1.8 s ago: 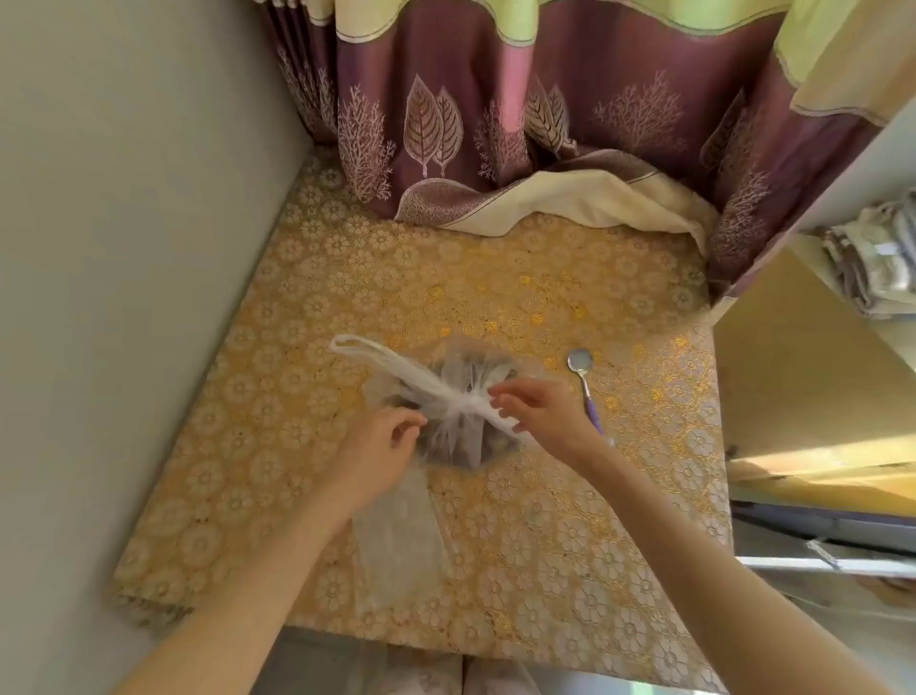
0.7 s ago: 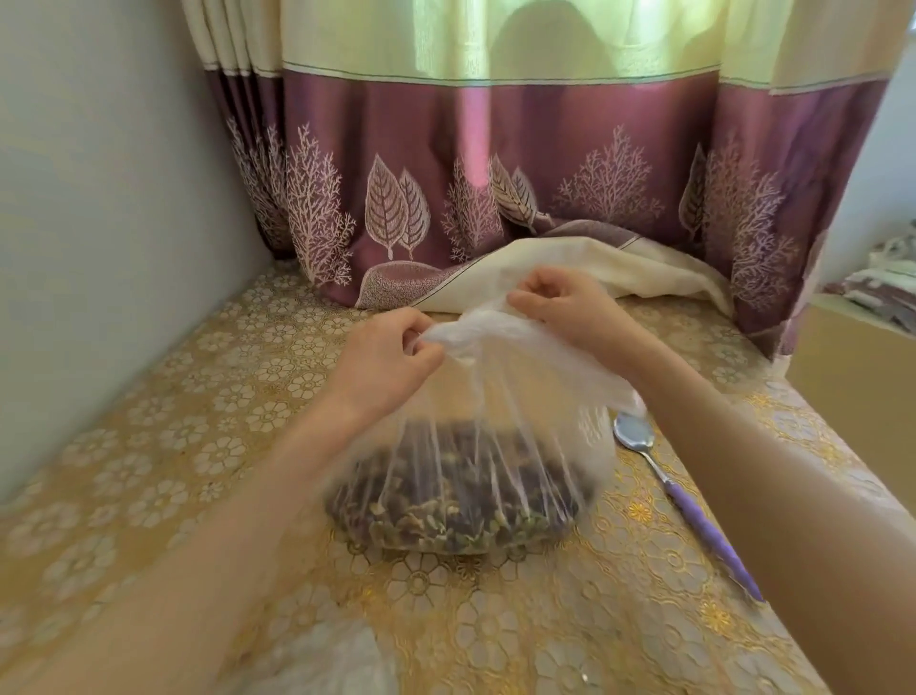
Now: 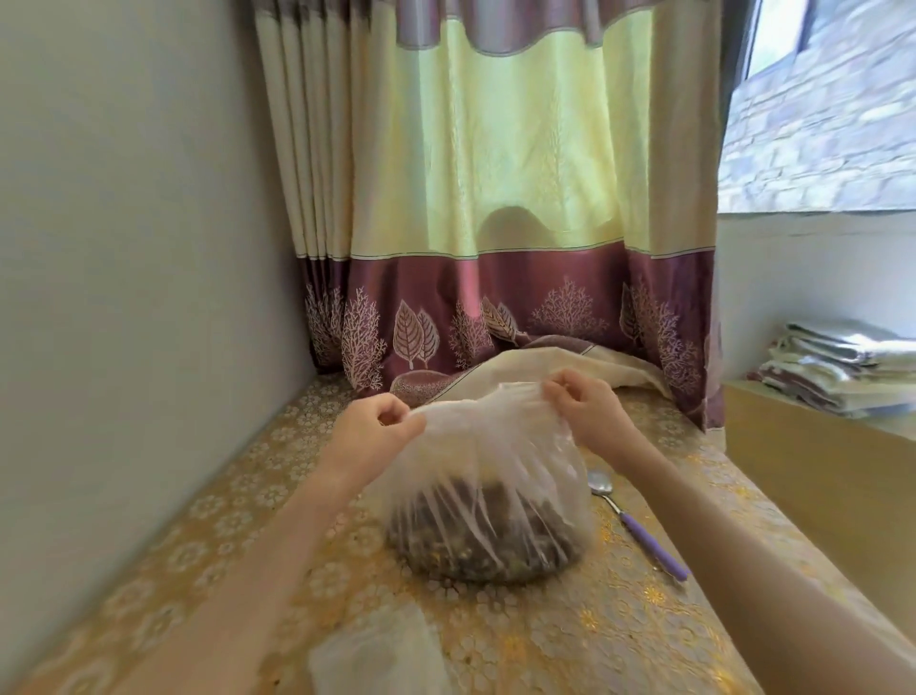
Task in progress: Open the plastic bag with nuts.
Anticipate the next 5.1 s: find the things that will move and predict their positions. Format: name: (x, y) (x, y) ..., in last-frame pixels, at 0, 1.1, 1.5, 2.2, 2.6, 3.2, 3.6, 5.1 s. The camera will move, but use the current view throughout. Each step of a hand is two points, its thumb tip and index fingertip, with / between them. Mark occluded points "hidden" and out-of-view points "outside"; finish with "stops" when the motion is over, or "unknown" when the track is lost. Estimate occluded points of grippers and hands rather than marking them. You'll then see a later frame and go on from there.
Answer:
white plastic bag of nuts: (484, 494) (490, 483) (490, 500) (474, 541) (477, 542) (491, 528) (479, 525) (480, 546)
left hand: (424, 414)/(412, 429) (383, 383)/(395, 396) (416, 388)/(422, 395) (361, 468)/(333, 449) (420, 516)/(411, 456) (386, 486)/(396, 496) (374, 469)/(389, 468) (417, 610)/(416, 623)
right hand: (546, 381)/(545, 400) (611, 361)/(614, 375) (487, 424)/(476, 408) (541, 499)/(550, 475) (516, 547)/(571, 551) (577, 449)/(561, 452) (577, 455)/(569, 448) (576, 545)/(604, 609)

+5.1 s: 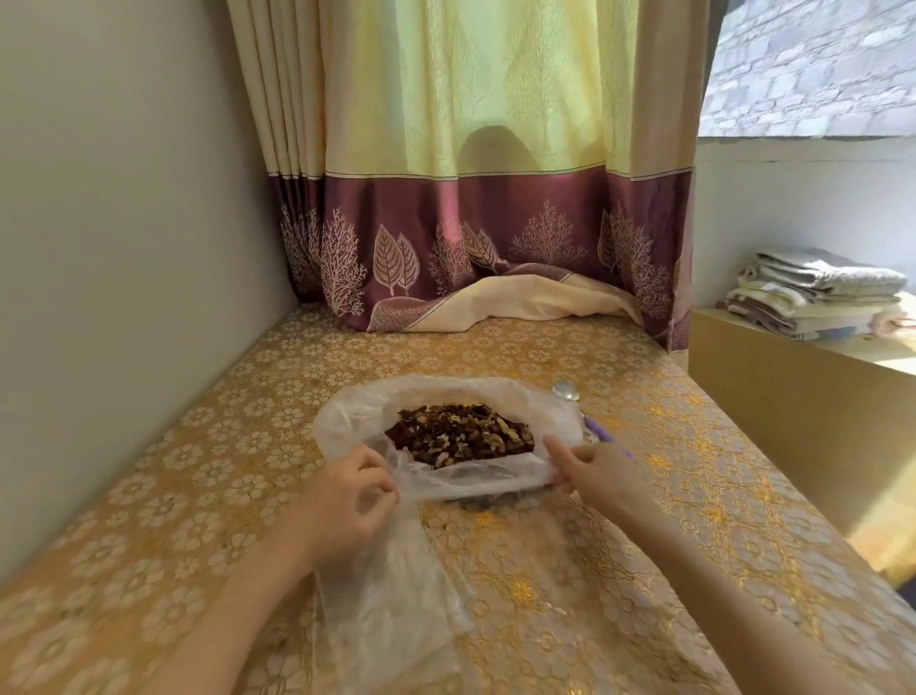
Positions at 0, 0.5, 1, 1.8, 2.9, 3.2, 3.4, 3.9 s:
left hand: (399, 488)/(398, 498) (370, 408)/(375, 418) (349, 415)/(353, 419) (402, 369)/(409, 390) (398, 373)/(406, 376) (434, 401)/(437, 390) (450, 455)/(450, 420) (435, 459)/(434, 470)
right hand: (541, 434)/(564, 488) (558, 404)/(551, 404) (560, 402)/(566, 413) (519, 380)/(518, 385) (528, 385)/(532, 403) (512, 414)/(506, 390) (527, 433)/(519, 423) (533, 477)/(539, 474)

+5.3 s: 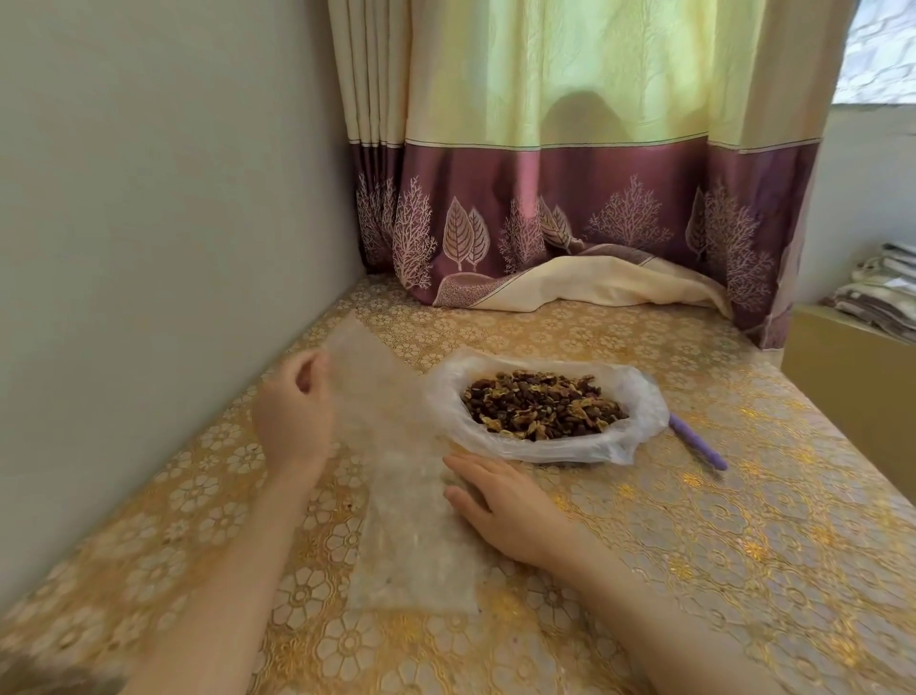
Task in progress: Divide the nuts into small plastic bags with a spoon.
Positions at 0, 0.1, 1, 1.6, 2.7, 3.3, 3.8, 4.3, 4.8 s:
small clear zip bag: (375, 390) (378, 349) (505, 410) (506, 412) (523, 405) (487, 412) (494, 420) (497, 425) (495, 442)
left hand: (316, 352)/(318, 349) (313, 327)/(314, 326) (515, 445)/(494, 448) (512, 440)/(514, 447) (508, 408)/(503, 387) (447, 387)/(445, 411) (437, 381)/(421, 425) (523, 466)/(495, 373) (526, 477)/(522, 407)
right hand: (444, 485)/(439, 446) (451, 477)/(444, 442) (509, 441)/(498, 441) (515, 443)/(513, 457) (579, 410)/(576, 403) (556, 417)/(565, 413) (531, 437)/(524, 413) (521, 446)/(540, 432) (522, 440)/(525, 432)

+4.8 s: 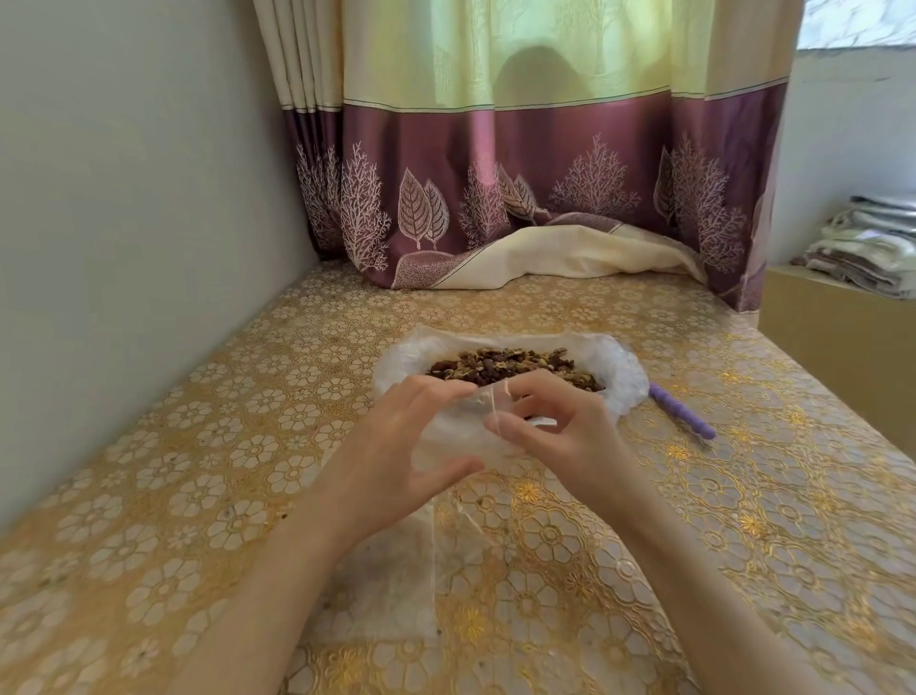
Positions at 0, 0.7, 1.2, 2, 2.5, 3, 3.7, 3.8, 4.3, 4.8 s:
purple-handled metal spoon: (664, 400) (658, 393) (688, 363) (622, 359) (599, 359) (599, 351) (462, 310) (440, 309) (539, 284) (593, 333)
small clear zip bag: (455, 427) (436, 401) (433, 392) (416, 386) (409, 378) (411, 380) (364, 384) (360, 381) (351, 387) (353, 350)
left hand: (489, 465)/(480, 383) (459, 418)/(446, 374) (450, 415)/(441, 373) (440, 413)/(412, 357) (432, 403)/(408, 358) (431, 405)/(405, 360) (398, 374)/(377, 344) (395, 372)/(369, 341) (373, 355)/(354, 333) (363, 315)/(363, 308)
right hand: (481, 420)/(484, 410) (680, 392)/(703, 387) (708, 376)/(710, 381) (655, 345)/(638, 359) (635, 331)/(610, 358) (648, 329)/(624, 349) (515, 265)/(495, 305) (488, 262)/(474, 302) (595, 251)/(577, 276) (607, 306)/(607, 328)

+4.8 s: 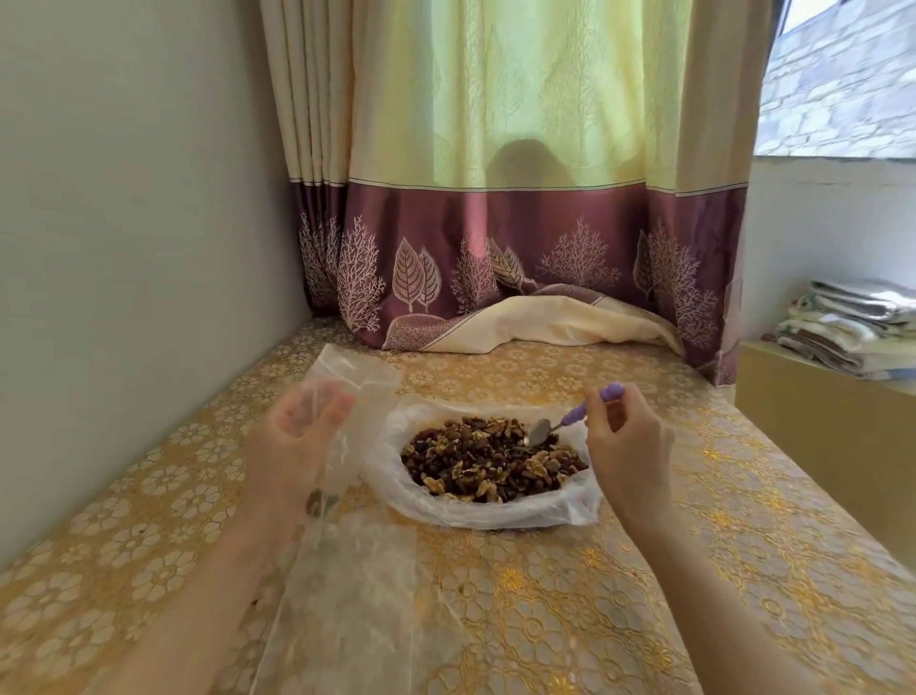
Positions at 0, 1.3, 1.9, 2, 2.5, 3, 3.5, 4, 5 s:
purple-handled metal spoon: (575, 414) (563, 422) (472, 377) (451, 381) (521, 365) (548, 418) (542, 427) (546, 404) (450, 374)
small clear zip bag: (341, 427) (361, 458) (360, 453) (356, 458) (354, 469) (345, 458) (364, 463) (372, 467) (354, 467)
left hand: (353, 393)/(354, 384) (397, 445)/(381, 408) (392, 433)/(371, 404) (386, 432)/(367, 402) (377, 428)/(363, 407) (365, 415)/(359, 408) (387, 431)/(367, 402) (394, 440)/(374, 400) (378, 427)/(364, 411)
right hand: (589, 387)/(589, 410) (607, 403)/(588, 425) (522, 340)/(497, 371) (499, 343)/(479, 373) (572, 348)/(548, 362) (565, 409)/(550, 421) (573, 410)/(546, 430) (593, 393)/(569, 409) (502, 363)/(482, 365)

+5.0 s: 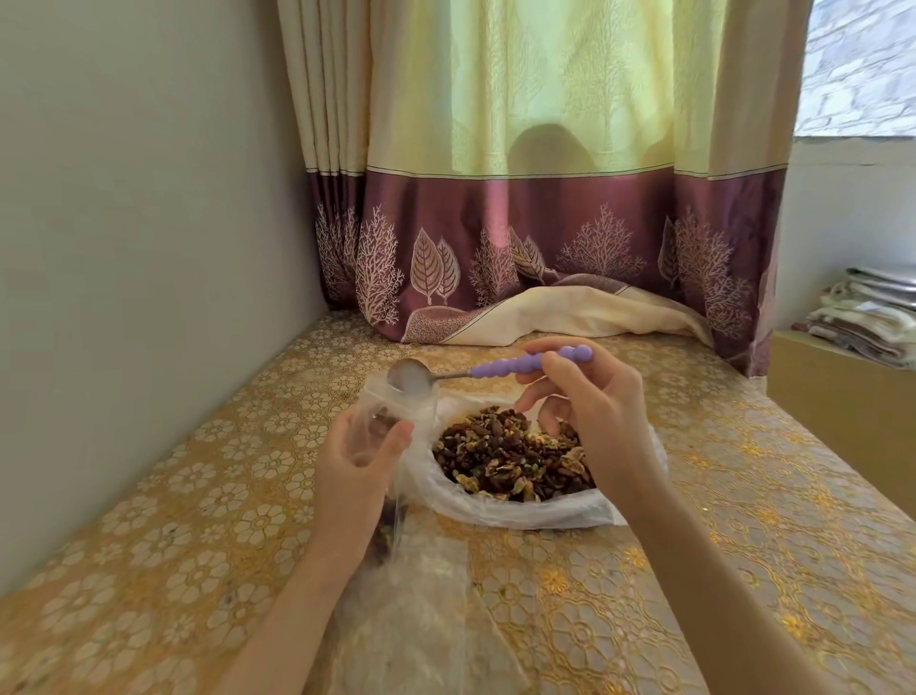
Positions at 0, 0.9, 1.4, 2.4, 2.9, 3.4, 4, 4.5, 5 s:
purple-handled metal spoon: (491, 368) (572, 411) (577, 414) (476, 375) (577, 379) (592, 408) (588, 420) (570, 393) (491, 387)
small clear zip bag: (389, 466) (382, 459) (387, 467) (390, 474) (399, 470) (381, 469) (419, 464) (414, 466) (409, 465)
left hand: (414, 424)/(396, 407) (392, 406)/(393, 403) (404, 412)/(406, 406) (424, 425)/(402, 402) (422, 428)/(392, 401) (409, 419)/(404, 419) (442, 458)/(431, 421) (431, 452)/(418, 417) (426, 442)/(410, 412)
right hand: (545, 356)/(525, 359) (602, 393)/(581, 413) (613, 408)/(588, 416) (531, 350)/(509, 364) (629, 342)/(607, 363) (633, 375)/(612, 396) (632, 395)/(610, 416) (625, 367)/(597, 386) (541, 339)/(517, 373)

